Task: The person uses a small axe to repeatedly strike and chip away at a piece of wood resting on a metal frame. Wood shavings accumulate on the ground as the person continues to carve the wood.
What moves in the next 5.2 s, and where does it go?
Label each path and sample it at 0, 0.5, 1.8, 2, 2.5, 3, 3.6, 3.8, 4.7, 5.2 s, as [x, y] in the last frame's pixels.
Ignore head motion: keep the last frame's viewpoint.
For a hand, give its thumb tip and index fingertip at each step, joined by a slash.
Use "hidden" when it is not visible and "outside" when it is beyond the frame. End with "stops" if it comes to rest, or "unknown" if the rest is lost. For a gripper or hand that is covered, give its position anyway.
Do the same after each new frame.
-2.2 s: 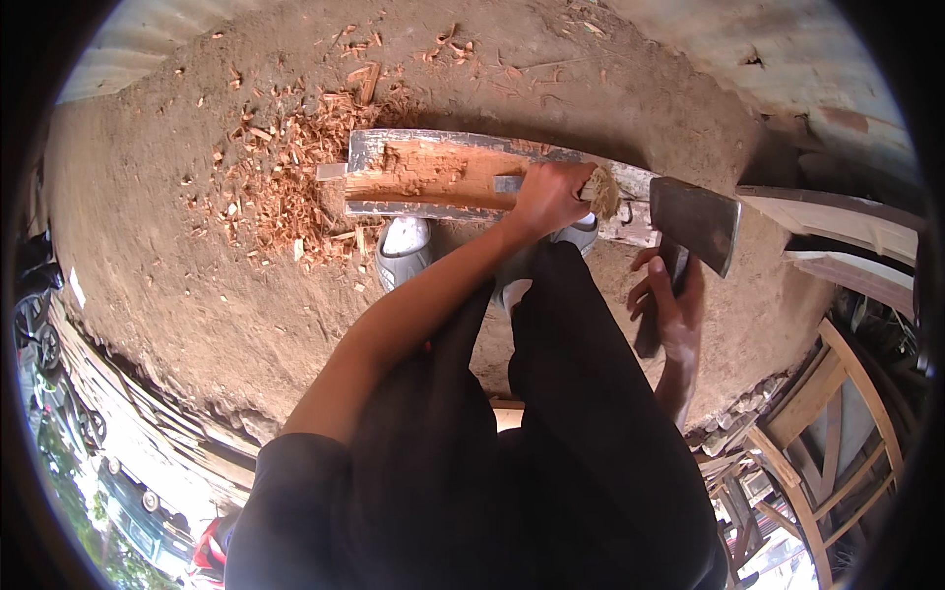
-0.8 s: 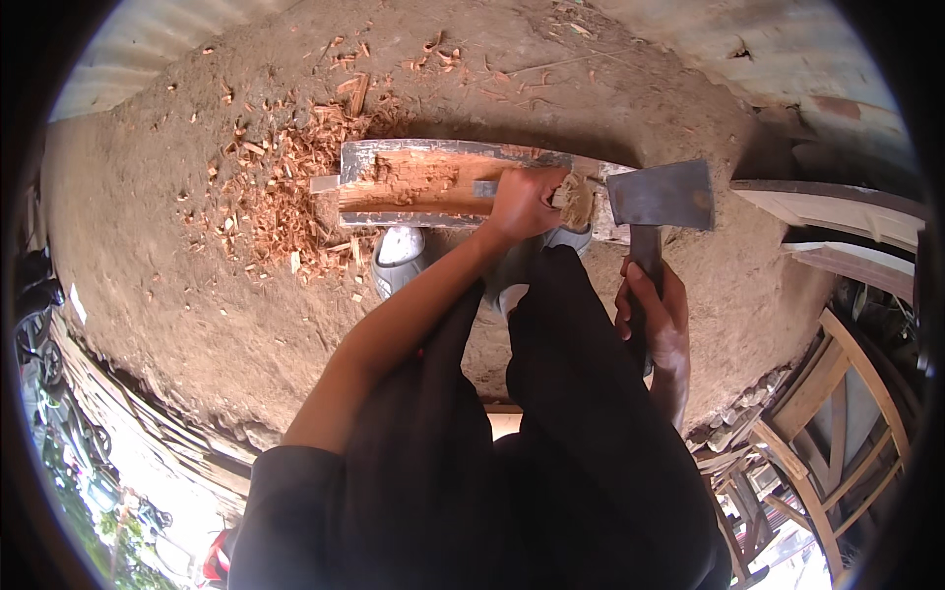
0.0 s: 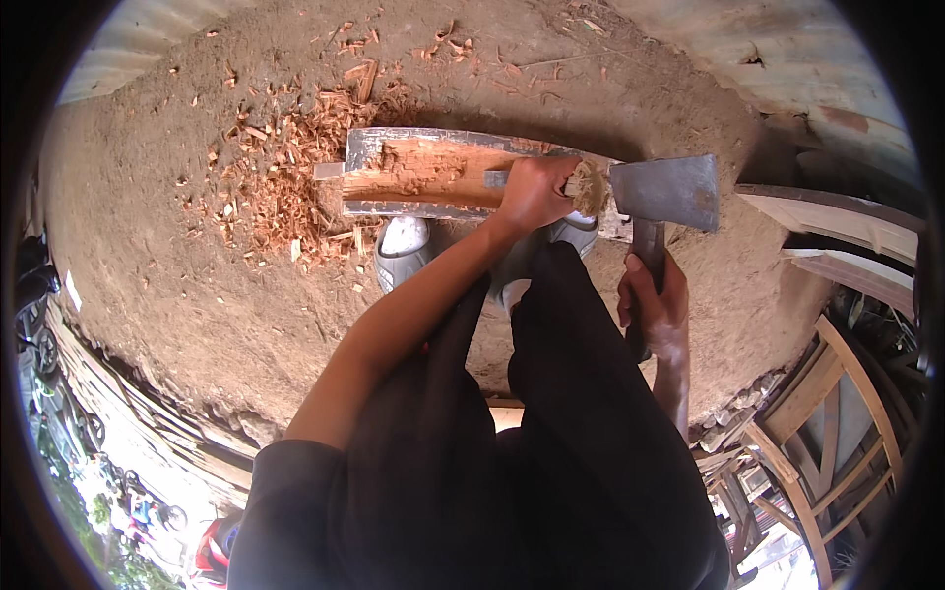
small axe with dark handle: [656, 212] [648, 212] [655, 222] [659, 212] [637, 214] [665, 230] [657, 226] [641, 215] [637, 221] [627, 230]
right hand: [623, 255]/[622, 267] [627, 256]/[627, 270] [619, 256]/[615, 267] [623, 253]/[619, 264] [623, 251]/[618, 267] [620, 259]/[620, 265] [609, 256]/[612, 264] [614, 257]/[615, 265] [614, 261]/[615, 269] [601, 265]/[602, 271]

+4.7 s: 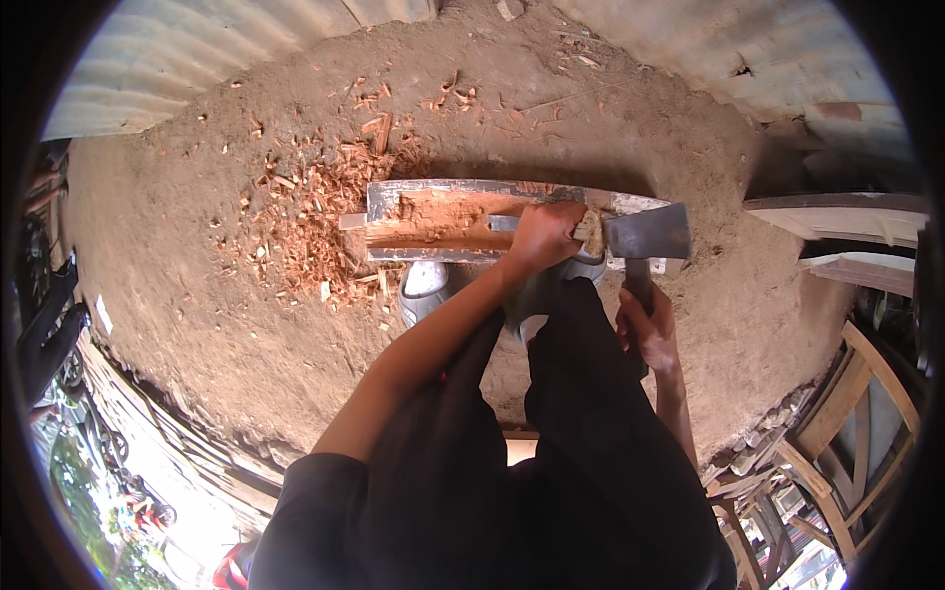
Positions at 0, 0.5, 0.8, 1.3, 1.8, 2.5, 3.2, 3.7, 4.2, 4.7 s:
small axe with dark handle: [642, 249] [633, 259] [636, 255] [660, 262] [659, 252] [630, 245] [646, 248] [627, 244] [653, 258] [650, 269]
left hand: [578, 234]/[575, 222] [579, 238]/[577, 224] [579, 238]/[576, 224] [577, 242]/[582, 227] [581, 230]/[577, 217] [573, 231]/[571, 217] [575, 235]/[577, 219] [569, 231]/[566, 217] [599, 245]/[597, 226] [586, 249]/[592, 230]

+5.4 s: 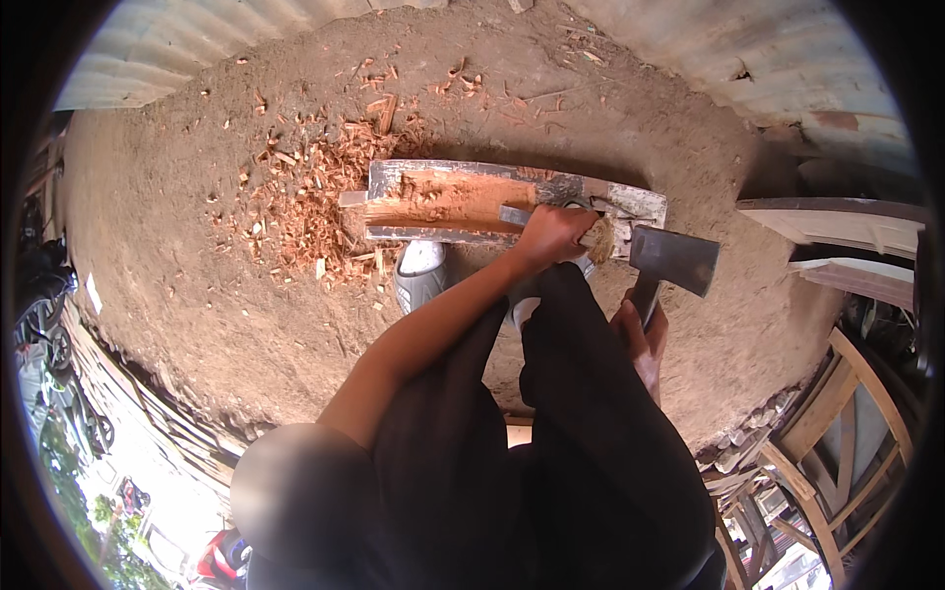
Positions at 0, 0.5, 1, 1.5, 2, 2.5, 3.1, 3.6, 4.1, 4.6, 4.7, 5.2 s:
small axe with dark handle: [663, 273] [668, 261] [644, 251] [630, 253] [629, 251] [638, 257] [626, 246] [641, 249] [633, 235] [603, 244] [602, 248] [745, 355]
chisel with frayed wooden handle: [561, 227] [561, 226] [553, 223] [549, 222] [550, 225] [544, 220] [540, 216] [537, 217] [530, 218] [514, 215] [505, 220] [413, 229]
left hand: [583, 242]/[587, 227] [585, 238]/[586, 222] [579, 237]/[583, 221] [578, 233]/[578, 220] [577, 237]/[583, 221] [567, 231]/[568, 218] [569, 218]/[562, 209] [561, 224]/[559, 213] [557, 228]/[554, 214] [543, 224]/[542, 210] [532, 235]/[536, 219] [425, 230]/[433, 209]
right hand: [627, 299]/[621, 306] [627, 287]/[623, 296] [618, 288]/[618, 298] [607, 290]/[608, 300] [605, 287]/[607, 295] [604, 289]/[605, 298] [600, 276]/[602, 292] [605, 281]/[607, 290] [605, 270]/[604, 288] [588, 285]/[588, 298] [587, 294]/[589, 304] [709, 388]/[697, 385]

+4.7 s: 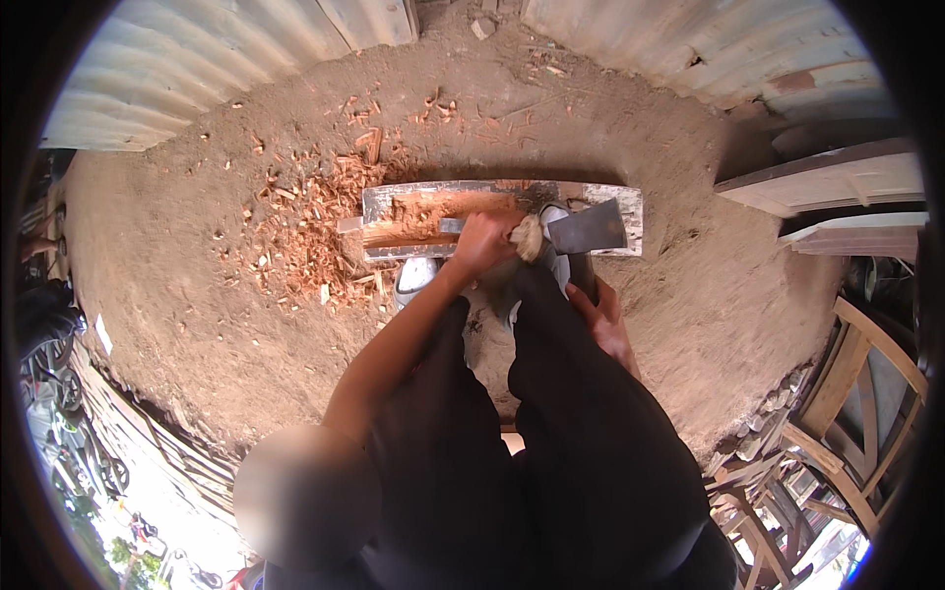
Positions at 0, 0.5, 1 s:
small axe with dark handle: [583, 242] [734, 317] [824, 384]
chisel with frayed wooden handle: [493, 230] [408, 244] [381, 122]
left hand: [520, 241]/[521, 225] [419, 243]/[425, 224] [408, 162]/[369, 89]
right hand: [574, 286]/[579, 296] [703, 355]/[693, 356] [787, 413]/[770, 405]

